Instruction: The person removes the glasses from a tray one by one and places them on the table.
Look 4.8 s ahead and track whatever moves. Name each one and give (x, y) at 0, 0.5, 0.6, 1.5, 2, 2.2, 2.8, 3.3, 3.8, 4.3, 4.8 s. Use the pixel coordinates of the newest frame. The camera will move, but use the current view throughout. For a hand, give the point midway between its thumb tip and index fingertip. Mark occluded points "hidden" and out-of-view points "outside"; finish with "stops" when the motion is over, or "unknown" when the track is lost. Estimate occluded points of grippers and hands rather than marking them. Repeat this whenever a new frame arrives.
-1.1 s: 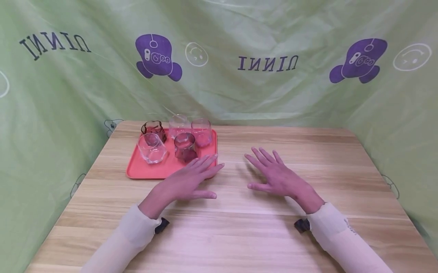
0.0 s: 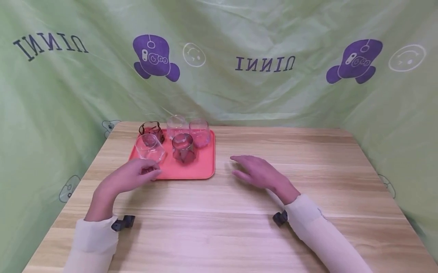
red plastic tray: (171, 155) (171, 155) (171, 155) (171, 155) (171, 155) (171, 155) (171, 155) (172, 155) (177, 156) (185, 158) (196, 158)
smoky gray glass: (183, 148) (183, 148) (183, 148) (183, 148) (183, 148) (183, 148) (184, 148) (184, 148) (188, 148) (197, 150) (208, 152)
clear faceted glass: (150, 149) (150, 149) (150, 149) (150, 149) (150, 149) (150, 149) (150, 149) (151, 149) (155, 150) (163, 152) (174, 151)
left hand: (157, 176) (142, 172) (138, 169) (129, 152) (129, 152) (129, 153) (129, 154) (130, 154) (134, 156) (143, 158) (154, 156)
right hand: (232, 166) (228, 164) (227, 164) (220, 157) (215, 158) (215, 158) (215, 157) (216, 158) (220, 159) (229, 161) (239, 163)

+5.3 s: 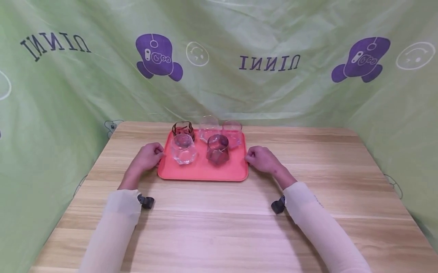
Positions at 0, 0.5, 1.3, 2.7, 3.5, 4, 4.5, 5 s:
left hand: (163, 154) (168, 152) (169, 153) (173, 149) stops
right hand: (248, 160) (252, 159) (254, 158) (245, 149) (233, 148) (231, 148) (228, 148) (226, 148)

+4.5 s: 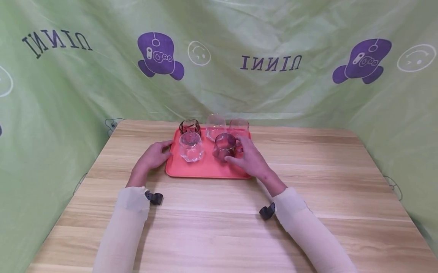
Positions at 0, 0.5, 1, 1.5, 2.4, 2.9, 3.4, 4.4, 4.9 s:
smoky gray glass: (224, 147) (223, 148) (222, 148) (222, 148) (223, 150) (226, 152) (244, 150) (279, 140) (283, 138)
right hand: (229, 148) (226, 147) (222, 149) (222, 149) (223, 149) (226, 151) (245, 151) (283, 140) (288, 136)

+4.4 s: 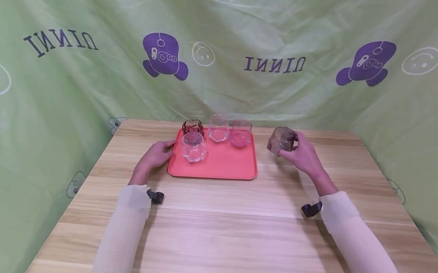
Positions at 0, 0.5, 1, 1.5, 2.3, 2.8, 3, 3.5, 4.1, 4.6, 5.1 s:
right hand: (286, 141) (290, 138) (289, 136) (289, 136) (287, 136) (287, 136) (288, 135) (292, 135) (275, 143) (254, 148) (236, 152)

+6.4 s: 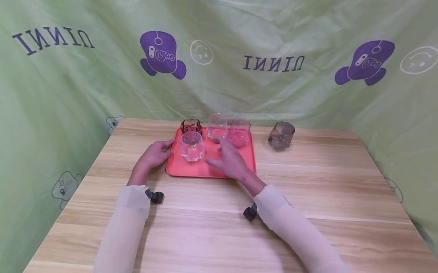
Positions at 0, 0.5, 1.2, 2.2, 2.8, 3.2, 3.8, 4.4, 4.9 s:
clear faceted glass: (192, 146) (192, 146) (192, 146) (192, 146) (192, 146) (193, 147) (200, 147) (220, 151) (246, 155)
right hand: (208, 149) (202, 147) (197, 144) (192, 144) (191, 146) (191, 146) (199, 144) (216, 150) (245, 156)

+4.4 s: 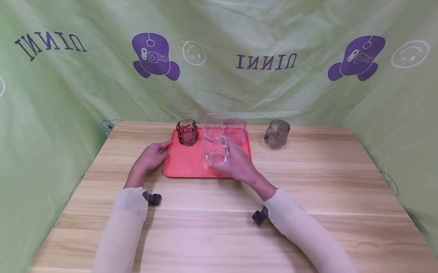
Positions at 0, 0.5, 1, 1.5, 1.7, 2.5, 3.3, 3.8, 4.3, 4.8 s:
clear faceted glass: (216, 151) (242, 154) (265, 157) (284, 159) (290, 160) (306, 151) (305, 134) (302, 132) stops
right hand: (212, 150) (241, 155) (265, 159) (285, 160) (292, 160) (309, 148) (308, 132) (306, 131) stops

